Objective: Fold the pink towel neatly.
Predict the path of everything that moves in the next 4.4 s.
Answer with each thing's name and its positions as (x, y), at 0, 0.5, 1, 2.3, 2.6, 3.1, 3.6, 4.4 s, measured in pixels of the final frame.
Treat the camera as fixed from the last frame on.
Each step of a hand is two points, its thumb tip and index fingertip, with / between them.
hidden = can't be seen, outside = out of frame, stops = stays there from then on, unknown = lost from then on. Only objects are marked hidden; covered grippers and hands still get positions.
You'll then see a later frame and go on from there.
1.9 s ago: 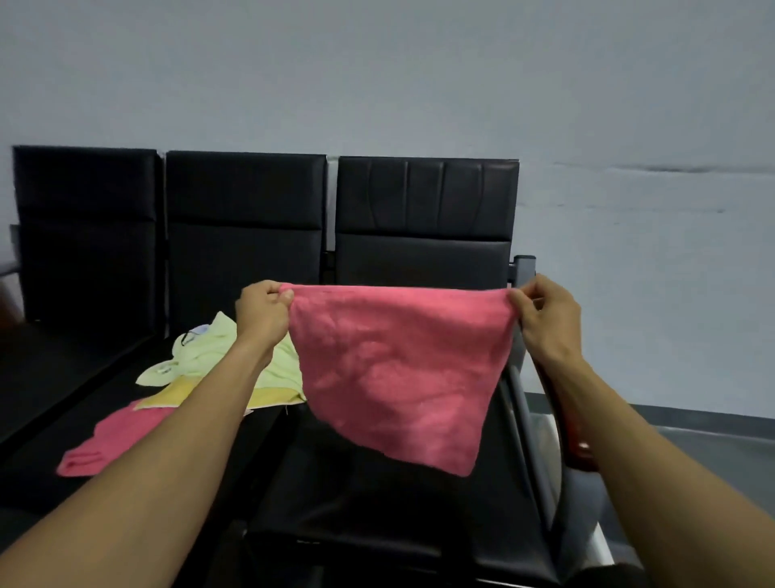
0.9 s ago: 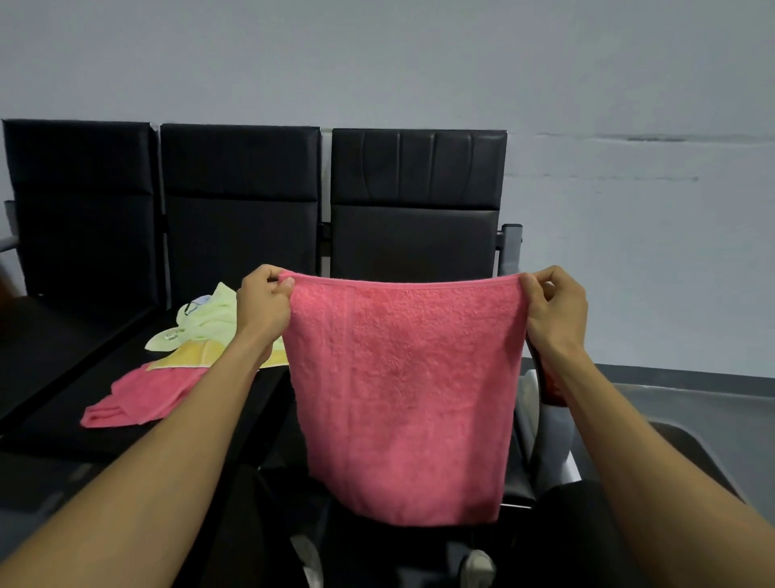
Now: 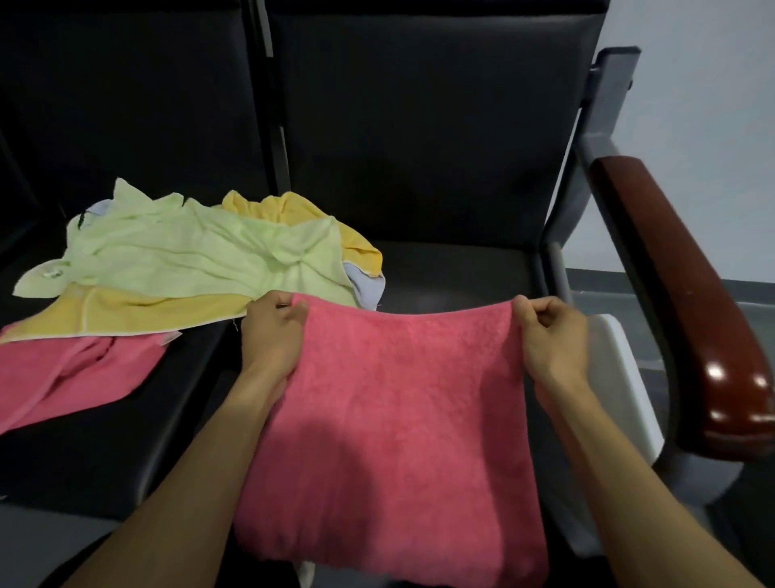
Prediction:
pink towel: (397, 443) (404, 460) (406, 487) (399, 485) (397, 488) (382, 481) (375, 473) (377, 471)
left hand: (298, 303)/(305, 304) (359, 327)/(363, 328) (398, 346)/(392, 349) (407, 366)/(387, 361) (404, 374)/(387, 364) (347, 365)/(335, 360) (331, 348)/(322, 343) (335, 354)/(333, 354)
right hand: (521, 293)/(513, 310) (456, 313)/(456, 329) (404, 343)/(402, 345) (393, 367)/(399, 352) (402, 369)/(407, 363) (431, 372)/(436, 365) (426, 366)/(437, 369) (435, 355)/(442, 362)

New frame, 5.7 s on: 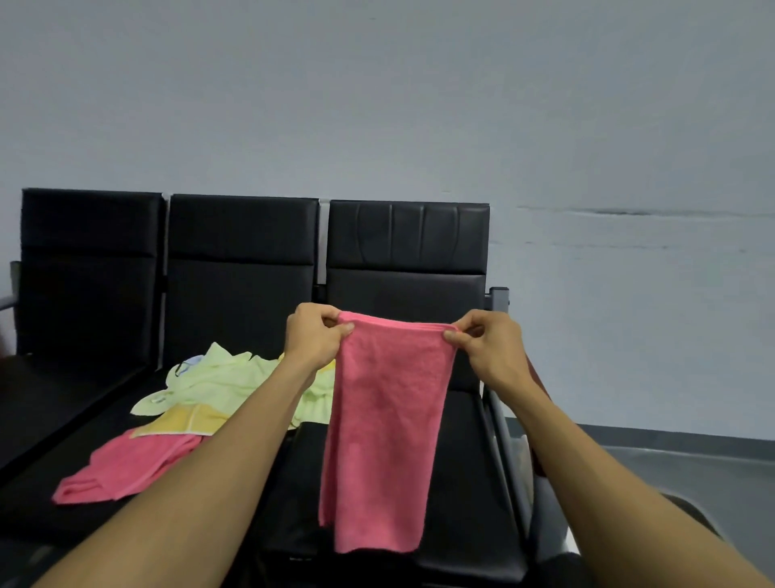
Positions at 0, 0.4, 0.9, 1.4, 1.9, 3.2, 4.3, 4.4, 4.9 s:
pink towel: (385, 430) (390, 431) (402, 536) (390, 506) (391, 511) (390, 501) (394, 494) (394, 494) (393, 520)
left hand: (351, 326)/(353, 324) (347, 343)/(349, 346) (355, 381)/(361, 387) (360, 428)/(364, 436) (368, 427)/(369, 435) (362, 489)/(376, 457) (385, 485)/(374, 455) (386, 485)/(375, 458) (377, 481)/(363, 470)
right hand: (443, 332)/(447, 337) (453, 345)/(459, 356) (454, 379)/(459, 392) (430, 427)/(434, 435) (431, 433)/(432, 437) (422, 493)/(407, 461) (391, 489)/(416, 460) (396, 482)/(416, 459) (417, 478)/(424, 471)

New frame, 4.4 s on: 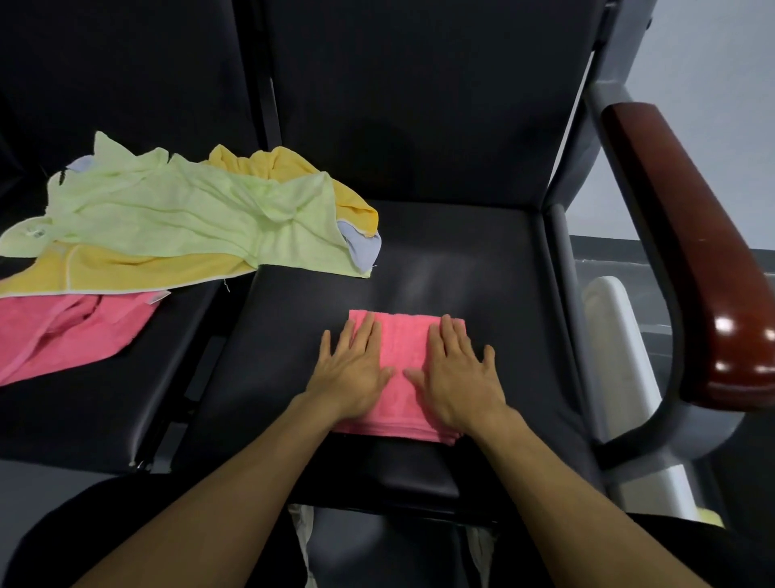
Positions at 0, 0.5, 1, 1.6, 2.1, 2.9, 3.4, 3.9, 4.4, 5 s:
pink towel: (402, 373) (401, 408) (399, 373) (421, 335) (639, 268) outside outside outside outside outside
left hand: (390, 361)/(375, 319) (376, 356)/(357, 336) (376, 356)/(382, 311) (394, 335)/(396, 284) (561, 261)/(570, 143) outside outside outside outside/(745, 573) outside
right hand: (406, 362)/(438, 322) (439, 354)/(450, 341) (435, 358)/(420, 328) (460, 333)/(434, 296) (682, 277)/(689, 159) outside outside outside outside outside

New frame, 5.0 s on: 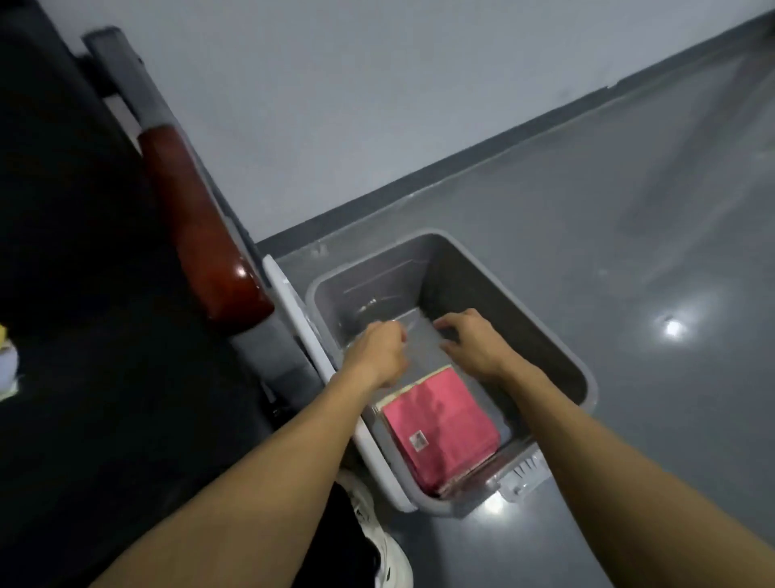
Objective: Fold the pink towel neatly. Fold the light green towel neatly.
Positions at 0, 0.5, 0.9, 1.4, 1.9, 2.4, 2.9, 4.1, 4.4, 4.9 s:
light green towel: (6, 393) (6, 393) (6, 393) (6, 393) outside outside outside outside outside outside
left hand: (402, 358)/(403, 336) (62, 285)/(64, 249) outside outside outside outside outside outside outside outside
right hand: (442, 347)/(435, 327) (74, 242)/(73, 212) outside outside outside outside/(11, 405) outside (15, 367)/(59, 383) outside (8, 365)/(29, 372)

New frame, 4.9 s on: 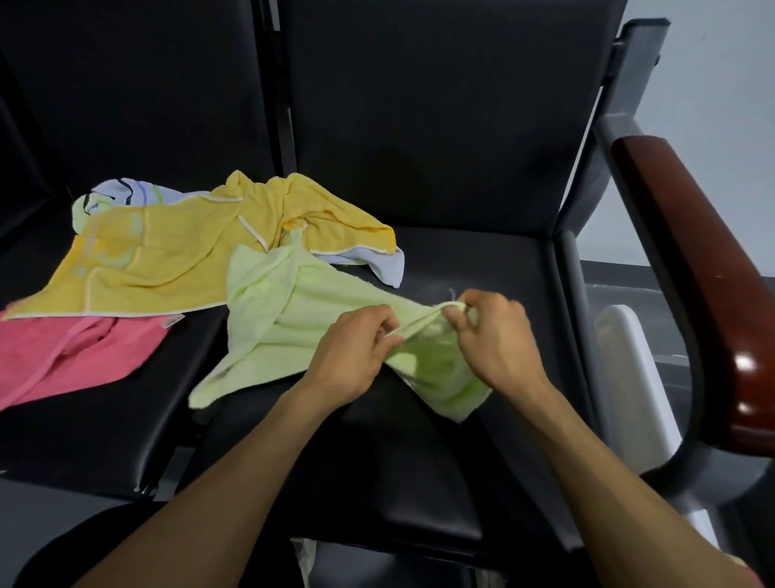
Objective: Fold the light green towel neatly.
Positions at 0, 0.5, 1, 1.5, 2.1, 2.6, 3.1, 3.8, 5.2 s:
light green towel: (321, 325) (392, 340) (397, 349) (399, 340) (390, 343) (395, 346) (391, 347) (371, 349) (371, 363)
left hand: (399, 333)/(395, 337) (398, 327)/(395, 335) (400, 319)/(409, 329) (390, 310)/(388, 315) (398, 320)/(396, 299) (402, 299)/(405, 331) (373, 299)/(377, 312) (291, 295)/(303, 299) (254, 302)/(262, 307)
right hand: (447, 308)/(454, 323) (447, 317)/(450, 303) (414, 342)/(416, 315) (439, 302)/(441, 283) (419, 313)/(415, 320) (416, 309)/(419, 322) (414, 308)/(457, 342) (449, 335)/(467, 352) (510, 349)/(523, 354)

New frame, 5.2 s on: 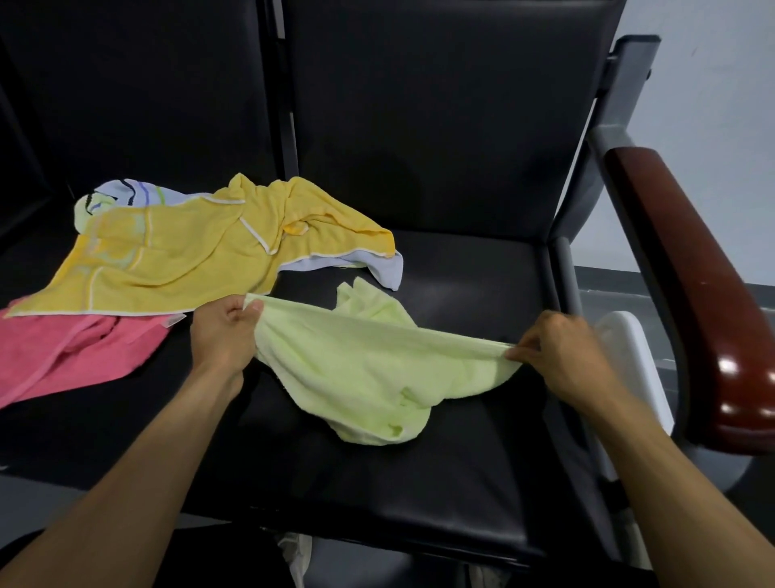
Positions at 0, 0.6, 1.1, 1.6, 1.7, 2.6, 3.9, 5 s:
light green towel: (369, 364) (370, 359) (367, 344) (373, 289) (359, 289) (378, 395) (404, 445) (410, 468)
left hand: (256, 302)/(264, 307) (248, 297)/(256, 300) (237, 273)/(245, 282) outside/(45, 80) outside outside (352, 304)/(345, 316) (409, 361)/(399, 350)
right hand: (505, 351)/(518, 356) (513, 326)/(517, 326) (538, 294)/(529, 304) outside outside unknown

